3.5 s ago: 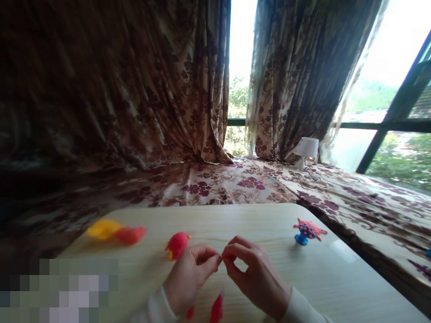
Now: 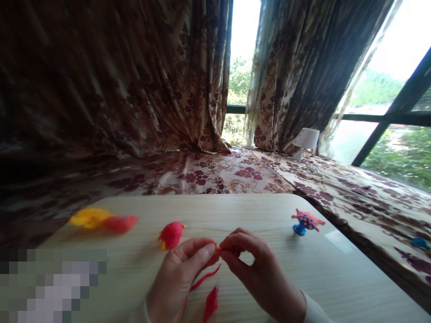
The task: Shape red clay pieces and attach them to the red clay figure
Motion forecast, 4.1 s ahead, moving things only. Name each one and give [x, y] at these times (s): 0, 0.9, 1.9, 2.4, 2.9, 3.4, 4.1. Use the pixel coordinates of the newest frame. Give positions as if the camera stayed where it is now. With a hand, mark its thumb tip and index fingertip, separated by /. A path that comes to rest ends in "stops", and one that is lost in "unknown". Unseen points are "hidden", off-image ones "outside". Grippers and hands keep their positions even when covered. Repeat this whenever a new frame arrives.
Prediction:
left hand: [218, 246]/[214, 244] [220, 246]/[212, 244] [219, 248]/[222, 252] [213, 253]/[224, 238] [212, 254]/[225, 247] [201, 242]/[209, 230] [177, 231]/[175, 220]

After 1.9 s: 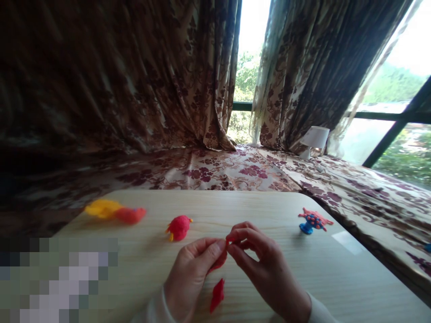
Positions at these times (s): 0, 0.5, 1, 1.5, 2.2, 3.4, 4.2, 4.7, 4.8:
round red clay figure with yellow details: [179, 227] [179, 227] [179, 227] [179, 227] [180, 222] [215, 238] [216, 239] stops
left hand: [226, 241]/[228, 246] [220, 246]/[231, 232] [219, 247]/[233, 240] [208, 234]/[217, 224] [185, 224]/[182, 214] [214, 246]/[216, 225] stops
right hand: [230, 246]/[226, 246] [227, 249]/[223, 254] [225, 251]/[223, 254] [225, 245]/[225, 253] [227, 241]/[226, 251] [229, 237]/[225, 251] [229, 238]/[226, 250] [230, 235]/[223, 255] [229, 236]/[224, 254]

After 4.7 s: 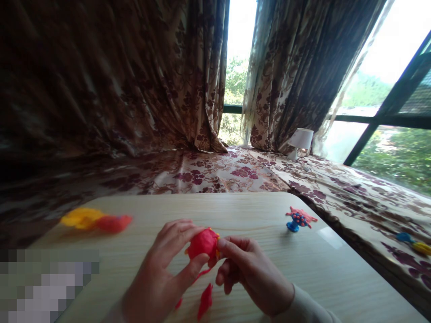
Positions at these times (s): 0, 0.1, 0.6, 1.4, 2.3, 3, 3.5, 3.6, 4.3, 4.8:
round red clay figure with yellow details: [204, 246] [205, 247] [206, 250] [198, 240] [169, 228] stops
left hand: [203, 253]/[204, 231] [203, 253]/[204, 232] [207, 258]/[205, 238] [195, 241]/[194, 228] [173, 224]/[171, 220] [132, 262]/[133, 243] [134, 279]/[149, 263] [142, 273]/[156, 255] [165, 264]/[171, 239] [168, 261]/[171, 248]
right hand: [216, 239]/[211, 260] [215, 240]/[211, 259] [215, 241]/[221, 265] [221, 230]/[216, 246] [236, 221]/[231, 224] [266, 267]/[253, 253] [260, 312]/[253, 297] [258, 314]/[252, 296] [214, 254]/[189, 251] [189, 253]/[175, 247]

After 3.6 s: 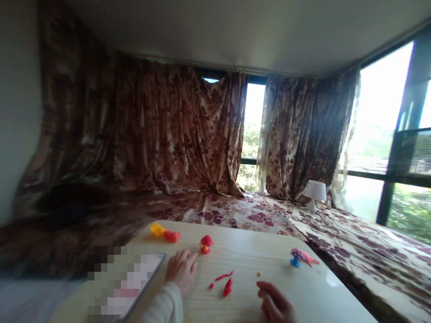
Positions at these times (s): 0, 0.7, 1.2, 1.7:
left hand: [192, 263]/[198, 257] [203, 264]/[206, 251] [205, 262]/[206, 257] [206, 262]/[205, 256]
right hand: [258, 285]/[257, 285] [234, 260]/[219, 257] [218, 260]/[209, 256] [215, 258]/[209, 256]

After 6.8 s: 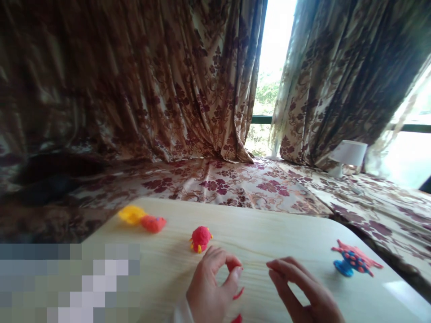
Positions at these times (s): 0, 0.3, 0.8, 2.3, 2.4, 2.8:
left hand: [236, 268]/[241, 274] [237, 283]/[245, 288] [237, 276]/[236, 289] [252, 283]/[253, 299] unknown
right hand: [272, 277]/[267, 269] [267, 281]/[259, 271] [266, 280]/[271, 297] unknown

